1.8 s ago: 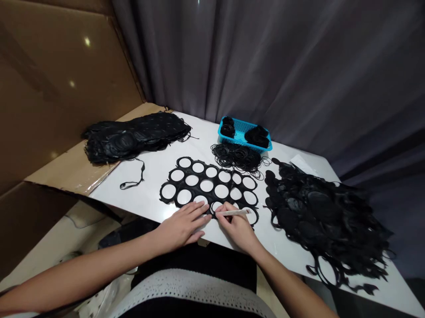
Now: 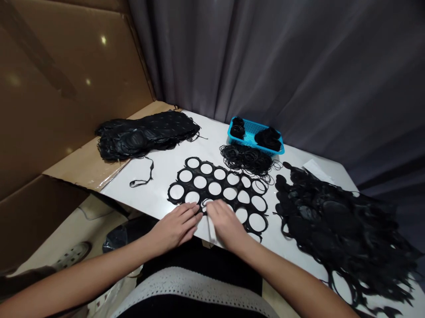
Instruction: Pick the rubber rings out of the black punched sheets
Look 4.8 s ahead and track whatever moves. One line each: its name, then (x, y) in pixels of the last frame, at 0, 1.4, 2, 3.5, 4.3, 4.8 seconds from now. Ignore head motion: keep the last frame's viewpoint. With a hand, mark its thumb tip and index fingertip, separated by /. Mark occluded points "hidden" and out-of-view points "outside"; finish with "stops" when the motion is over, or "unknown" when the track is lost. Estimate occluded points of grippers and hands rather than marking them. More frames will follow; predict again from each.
white pen-shaped picking tool: (211, 227) (241, 162) (282, 149) (254, 145) (231, 171) (247, 146)
left hand: (195, 225)/(203, 216) (200, 203)/(209, 194) (199, 202)/(209, 193) (197, 204)/(209, 195) (207, 197)/(213, 180) (205, 196)/(211, 178)
right hand: (216, 207)/(210, 208) (240, 164)/(236, 167) (266, 150)/(267, 153) (248, 147)/(248, 148) (219, 172)/(221, 176) (241, 148)/(239, 151)

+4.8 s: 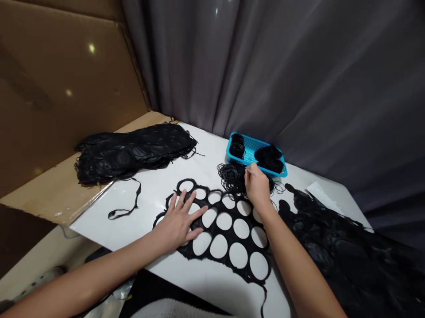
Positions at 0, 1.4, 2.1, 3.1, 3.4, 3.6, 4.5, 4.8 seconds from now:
white pen-shaped picking tool: (250, 170) (223, 168) (196, 184) (219, 160) (217, 189) (208, 209) (229, 171) (196, 193)
bunch of thin black rubber rings: hidden hidden (181, 187) (209, 160) (195, 195) (190, 210) (211, 177) (178, 202)
left hand: (202, 228)/(208, 207) (191, 220)/(193, 201) (180, 216)/(180, 200) (180, 214)/(181, 200) (180, 226)/(184, 212) (182, 238)/(187, 222) (178, 238)/(186, 223) (168, 234)/(171, 218)
right hand: (243, 172)/(240, 176) (221, 171)/(218, 174) (183, 190)/(185, 193) (212, 163)/(211, 167) (199, 194)/(203, 197) (192, 213)/(194, 217) (212, 172)/(216, 176) (179, 202)/(185, 203)

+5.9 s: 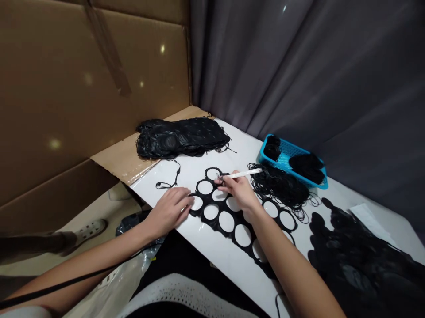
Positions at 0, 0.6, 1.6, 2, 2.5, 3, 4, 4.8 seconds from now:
white pen-shaped picking tool: (242, 174) (211, 203) (238, 196) (229, 213) (222, 220) (261, 225) (351, 237) hidden
black punched rubber sheet: (238, 212) (241, 212) (240, 212) (241, 210) (240, 209) (236, 202) (234, 199) (233, 201)
bunch of thin black rubber rings: (219, 180) (198, 199) (219, 198) (215, 205) (210, 208) hidden hidden hidden
left hand: (191, 206)/(195, 200) (186, 222)/(193, 214) (197, 234)/(206, 220) (198, 234)/(206, 222) (198, 228)/(207, 222) (197, 226)/(205, 220) (199, 212)/(205, 209) unknown
right hand: (223, 174)/(227, 178) (197, 208)/(204, 213) (220, 200)/(225, 204) (213, 214)/(219, 221) (220, 210)/(218, 213) unknown

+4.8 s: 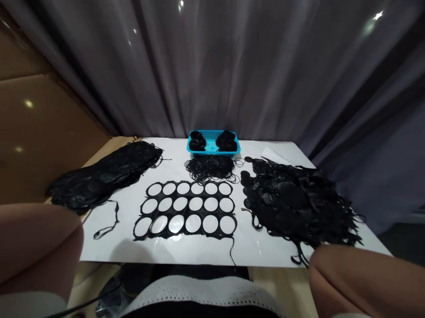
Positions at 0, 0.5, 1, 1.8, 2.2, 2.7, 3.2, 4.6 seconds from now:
white pen-shaped picking tool: hidden hidden (275, 223) (247, 234) (283, 203) (243, 205) (233, 221) (231, 195)
bunch of thin black rubber rings: hidden hidden hidden hidden hidden (226, 206) (224, 206) (224, 189)

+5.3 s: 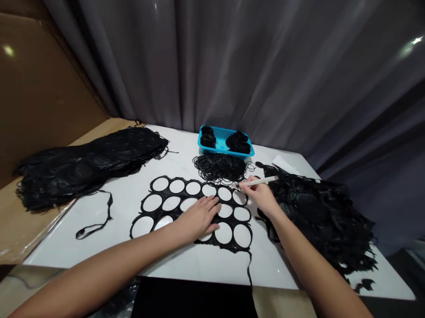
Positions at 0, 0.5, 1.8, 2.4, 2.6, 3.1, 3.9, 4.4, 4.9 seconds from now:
white pen-shaped picking tool: (259, 181) (242, 195) (249, 209) (247, 210) (243, 213) (238, 211) (250, 244) (234, 271) (282, 196)
bunch of thin black rubber rings: (237, 186) (224, 194) (226, 206) (224, 209) (223, 209) (228, 199) (225, 232) (225, 233) (252, 198)
left hand: (220, 229)/(222, 208) (221, 231)/(223, 210) (218, 228)/(221, 203) (216, 241)/(221, 220) (216, 241)/(221, 220) (216, 241)/(221, 221) (214, 267)/(223, 245) (214, 264)/(222, 247) (232, 273)/(237, 253)
right hand: (241, 185)/(244, 189) (226, 198)/(227, 201) (229, 212)/(230, 215) (228, 213)/(228, 215) (227, 214)/(227, 218) (240, 202)/(234, 203) (230, 242)/(231, 247) (235, 244)/(224, 239) (259, 194)/(267, 198)

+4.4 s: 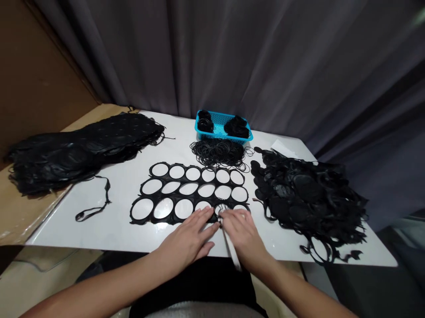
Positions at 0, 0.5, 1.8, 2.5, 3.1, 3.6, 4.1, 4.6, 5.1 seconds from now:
white pen-shaped picking tool: (230, 246) (278, 176) (229, 232) (246, 186) (250, 186) (227, 191) (228, 198) (226, 202) (249, 164)
bunch of thin black rubber rings: (222, 212) (249, 179) (213, 216) (234, 185) (230, 198) hidden hidden hidden hidden
left hand: (211, 241)/(219, 225) (228, 248)/(233, 230) (197, 243)/(206, 227) (194, 243)/(205, 230) (207, 237)/(215, 216) (200, 261)/(216, 231) (205, 252)/(212, 221) (202, 251)/(211, 221) (204, 249)/(214, 222)
right hand: (232, 222)/(221, 218) (256, 175)/(263, 179) (212, 226)/(216, 232) (241, 186)/(238, 189) (241, 190)/(244, 189) (213, 197)/(216, 200) (212, 202)/(213, 207) (211, 206)/(210, 209) (232, 166)/(239, 170)

